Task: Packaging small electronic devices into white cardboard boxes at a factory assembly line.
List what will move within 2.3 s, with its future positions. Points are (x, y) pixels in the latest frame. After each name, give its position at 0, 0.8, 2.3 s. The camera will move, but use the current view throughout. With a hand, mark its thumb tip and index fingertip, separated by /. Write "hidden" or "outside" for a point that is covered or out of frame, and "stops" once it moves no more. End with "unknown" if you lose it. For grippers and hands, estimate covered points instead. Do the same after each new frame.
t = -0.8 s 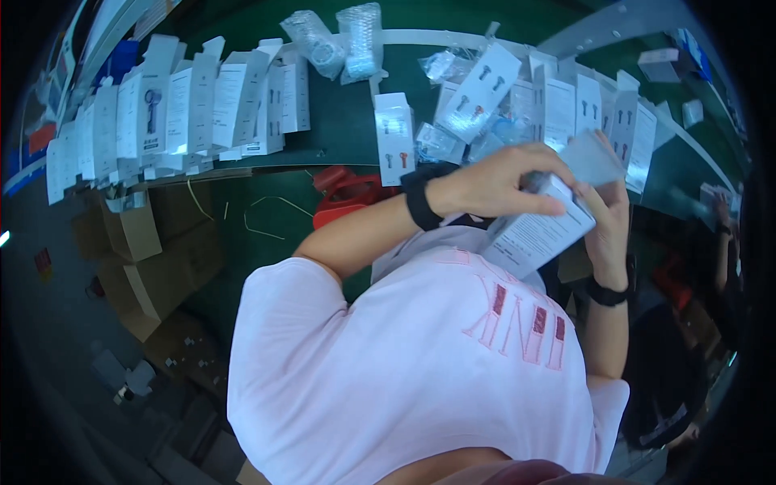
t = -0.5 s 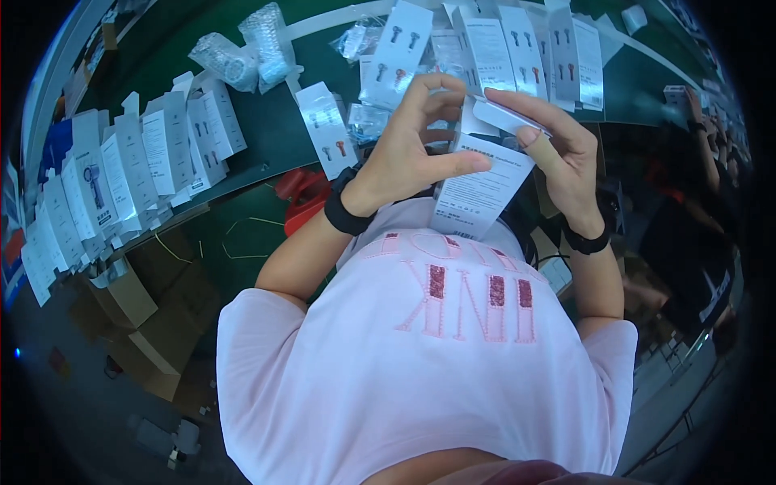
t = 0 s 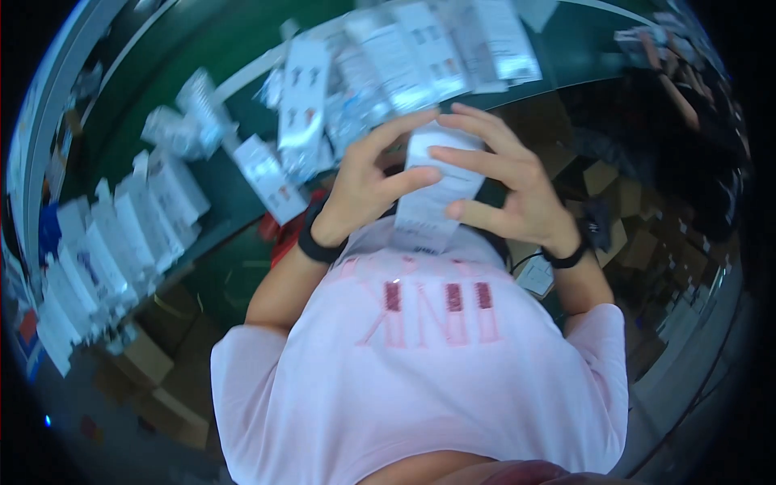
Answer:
white product box with printed text: (436, 184) (574, 39) (566, 20)
left hand: (438, 179)/(430, 114) (232, 149)/(192, 155) (269, 168)/(227, 167)
right hand: (457, 202)/(446, 146) (592, 34)/(619, 44) (587, 13)/(592, 3)

